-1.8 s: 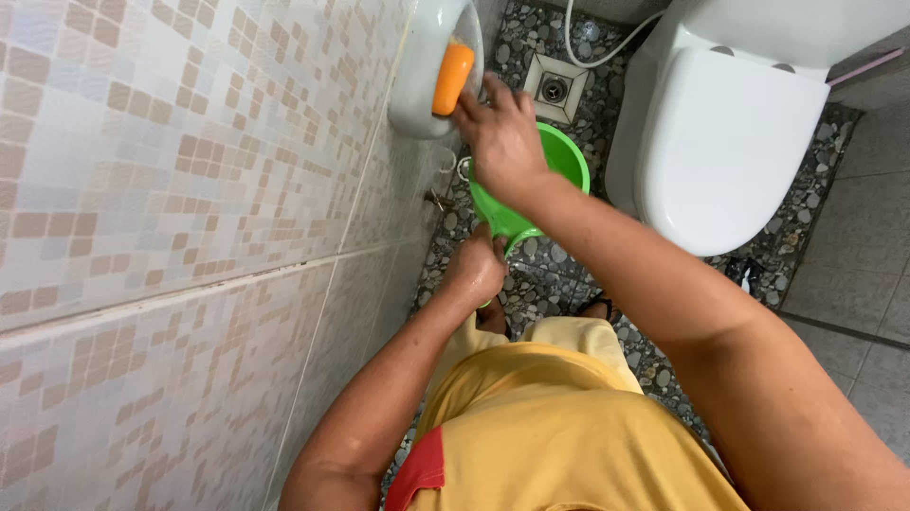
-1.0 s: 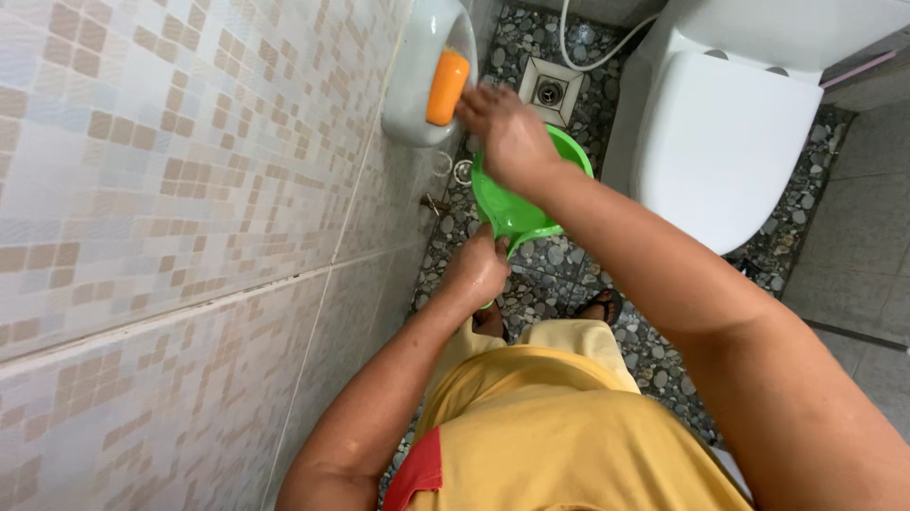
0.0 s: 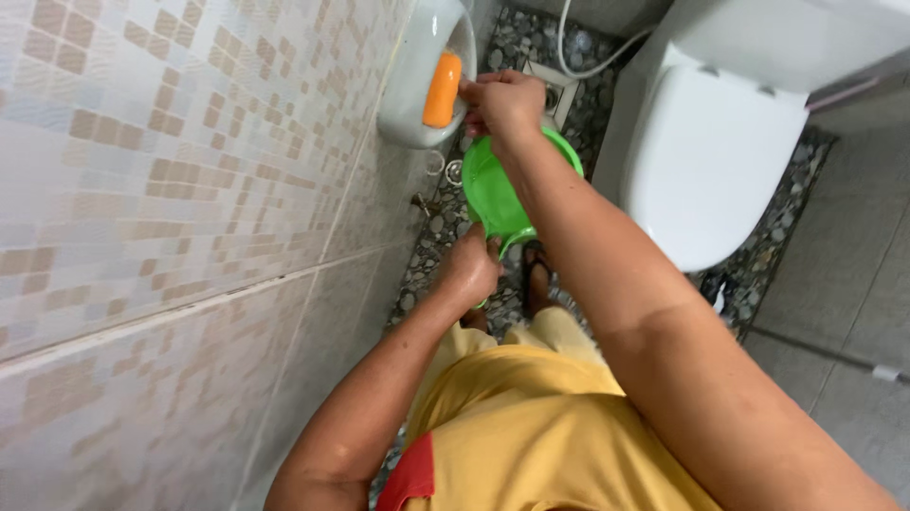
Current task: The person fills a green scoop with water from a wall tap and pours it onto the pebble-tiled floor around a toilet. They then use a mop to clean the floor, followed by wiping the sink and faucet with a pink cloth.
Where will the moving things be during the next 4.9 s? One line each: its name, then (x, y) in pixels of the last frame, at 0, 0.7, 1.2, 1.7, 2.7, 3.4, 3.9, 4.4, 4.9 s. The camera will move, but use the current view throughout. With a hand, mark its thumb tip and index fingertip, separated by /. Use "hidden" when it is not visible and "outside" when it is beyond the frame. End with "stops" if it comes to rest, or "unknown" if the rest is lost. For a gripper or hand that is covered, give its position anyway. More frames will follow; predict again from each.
green plastic water scoop: (515, 183) (525, 171) (518, 179) (521, 162) (503, 164) (501, 173) (503, 175) (516, 166) (594, 110)
orange soap bar: (442, 89) (442, 89) (442, 89) (456, 48) (457, 60) (449, 92) stops
left hand: (497, 240)/(488, 245) (531, 233)/(521, 237) (525, 234)/(515, 238) (526, 229)/(516, 233) (511, 227)/(505, 233) (517, 234)/(504, 237) (518, 225)/(514, 231) (514, 219)/(515, 221) (488, 174)/(495, 133)
right hand: (464, 80)/(473, 82) (466, 76)/(470, 69) (447, 115)/(440, 110) (452, 106)/(457, 79) (457, 47)/(474, 33) (508, 115)/(473, 94) (485, 132)/(451, 103) (580, 185)/(544, 179) (597, 157)/(598, 141)

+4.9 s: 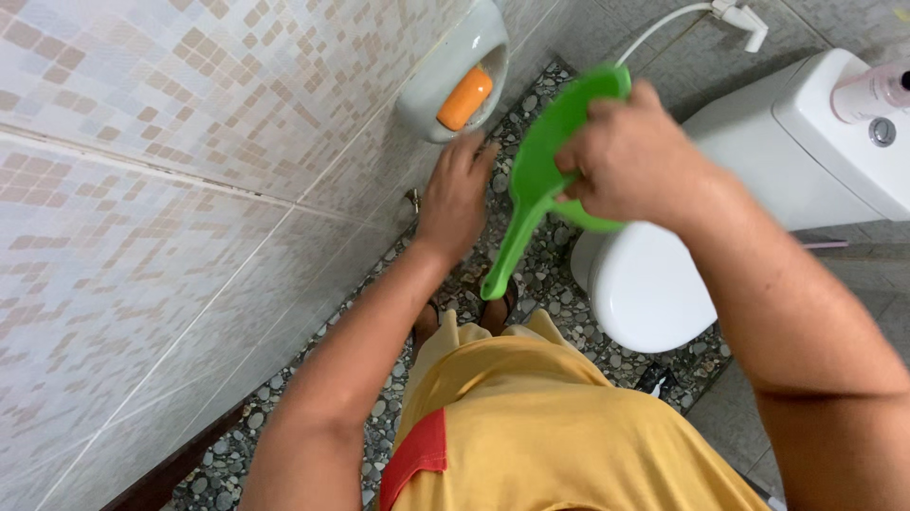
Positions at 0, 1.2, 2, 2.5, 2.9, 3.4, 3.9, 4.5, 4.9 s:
green plastic water scoop: (574, 153) (581, 159) (509, 220) (509, 222) (524, 213) (534, 251) (647, 233) (593, 203) (595, 180)
left hand: (473, 182)/(491, 148) (468, 156)/(509, 122) (475, 236)/(467, 173) (450, 250)/(482, 209) (505, 248)/(503, 248) (503, 229)/(513, 238) (571, 241)/(554, 232) (484, 210)/(481, 206) (464, 193)/(460, 178)
right hand: (565, 194)/(570, 181) (595, 217)/(593, 205) (564, 259)/(566, 243) (514, 254)/(499, 258) (504, 275)/(505, 269) (524, 329)/(542, 318) (628, 331)/(641, 319) (566, 251)/(573, 244) (566, 218)/(569, 211)

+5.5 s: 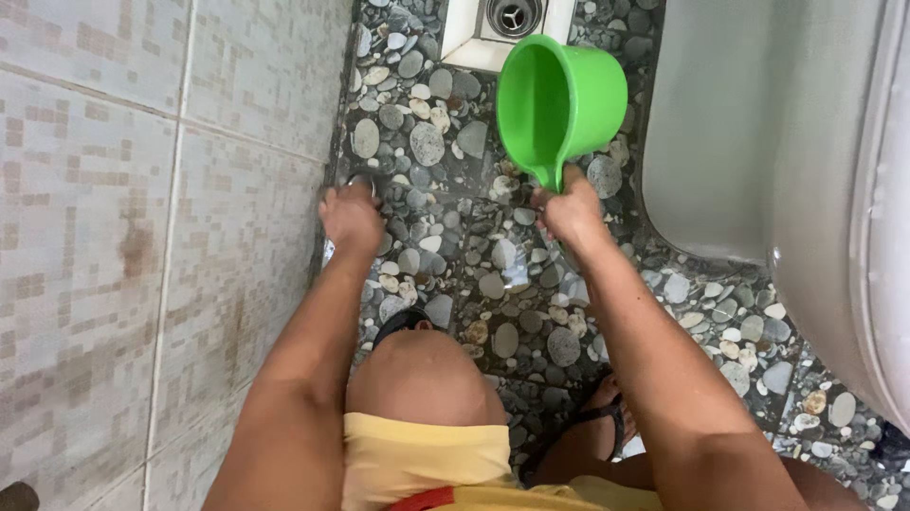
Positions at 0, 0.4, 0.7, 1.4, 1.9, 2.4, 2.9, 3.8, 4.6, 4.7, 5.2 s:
green plastic water scoop: (559, 106) (574, 98) (578, 105) (611, 94) (624, 106) (614, 111) (572, 161) outside (141, 489) (153, 476) (133, 464)
round slotted drain cover: (361, 189) (438, 177) (446, 182) (504, 25) outside outside (520, 1) hidden hidden hidden hidden
left hand: (374, 200)/(366, 195) (398, 179)/(397, 176) (456, 213)/(440, 143) (509, 65)/outside (526, 36)/outside (521, 42)/outside (490, 152)/(472, 126) outside outside outside (2, 471)/outside
right hand: (537, 195)/(543, 177) (549, 186)/(554, 174) (551, 186)/(557, 175) (570, 172)/(576, 167) (579, 180)/(590, 170) (572, 182)/(584, 175) (538, 236)/(547, 225) outside outside outside outside

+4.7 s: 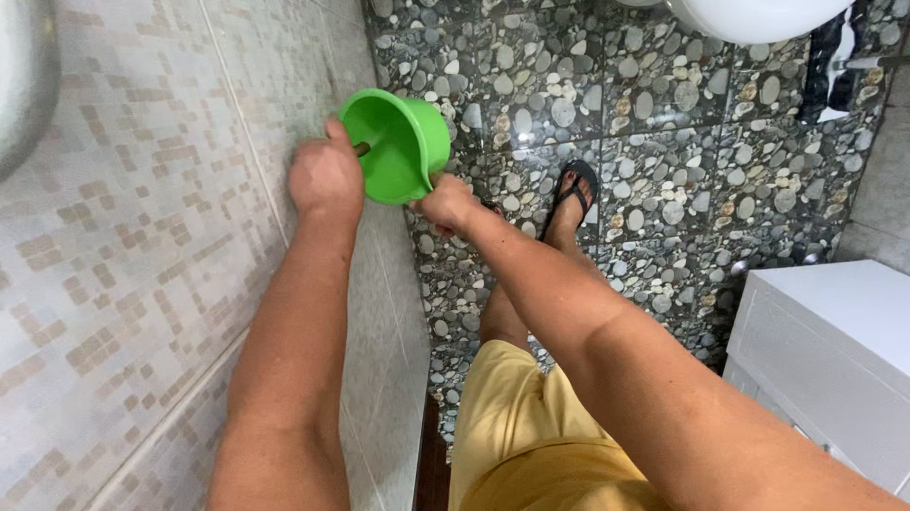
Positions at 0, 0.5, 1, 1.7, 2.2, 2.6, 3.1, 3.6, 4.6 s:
green plastic water scoop: (397, 145) (387, 144) (383, 140) (376, 141) (377, 142) (378, 140) (378, 142) (399, 135) (681, 384)
metal tap handle: (331, 149) (326, 153) (316, 152) (310, 157) (311, 158) (314, 159) (314, 161) (340, 154) (328, 159)
left hand: (346, 148)/(329, 141) (352, 148)/(309, 127) (329, 158)/(316, 156) (322, 156)/(314, 158) (327, 158)/(318, 159) (322, 154)/(317, 155) (333, 163)/(320, 148) (356, 171)/(352, 159) (629, 375)/(651, 320)
right hand: (410, 204)/(419, 187) (414, 202)/(417, 194) (412, 201)/(416, 196) (406, 201)/(412, 197) (405, 204)/(412, 200) (404, 203)/(411, 200) (404, 206)/(411, 203) (417, 198)/(423, 196) (649, 380)/(641, 353)

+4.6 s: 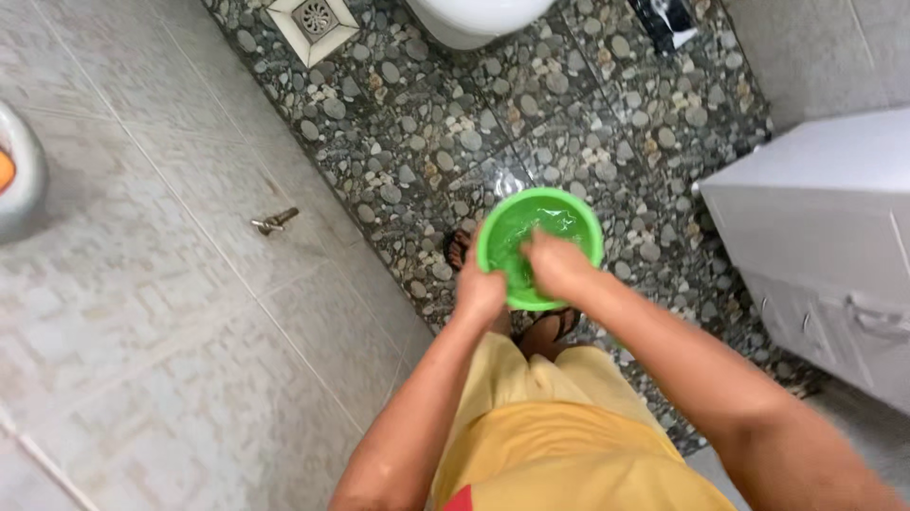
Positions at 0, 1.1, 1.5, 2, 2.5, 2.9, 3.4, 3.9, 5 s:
green plastic water scoop: (539, 248) (671, 329) (653, 337) (667, 386) (732, 446) outside outside outside (714, 309)
left hand: (502, 262)/(484, 211) (652, 344)/(624, 323) (584, 323)/(570, 310) (629, 332)/(613, 314) (696, 347)/(683, 329) (742, 377)/(730, 356) (808, 442)/(797, 420) (711, 399)/(712, 405) (529, 378)/(529, 361)
right hand: (537, 266)/(523, 250) (691, 354)/(708, 378) (669, 403)/(682, 385) (678, 419)/(677, 433) (739, 488)/(719, 494) outside outside outside (722, 373)/(720, 370)

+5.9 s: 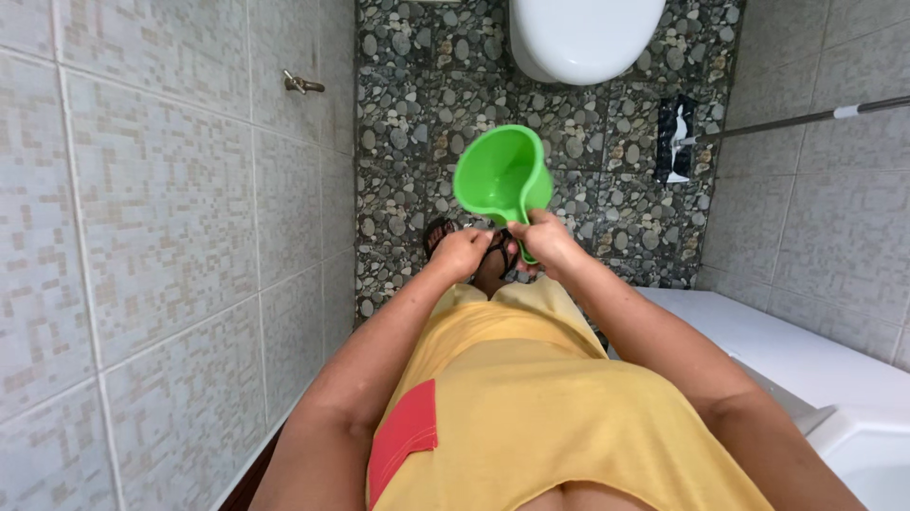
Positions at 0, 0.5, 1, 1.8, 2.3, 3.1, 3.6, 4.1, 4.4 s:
green plastic water scoop: (502, 173) (438, 137) (426, 141) (396, 198) (388, 195) (380, 211) stops
left hand: (489, 233)/(485, 236) (422, 218)/(420, 217) (426, 197)/(433, 214) (409, 224)/(394, 230) (389, 224)/(379, 222) (417, 204)/(403, 179) (452, 173)/(452, 148) (504, 236)/(506, 247) (592, 244)/(655, 254)
right hand: (511, 226)/(511, 226) (483, 224)/(487, 203) (432, 209)/(435, 208) (453, 218)/(447, 210) (450, 215)/(450, 214) (424, 186)/(423, 177) (478, 191)/(481, 137) (500, 249)/(514, 228) (584, 255)/(584, 229)

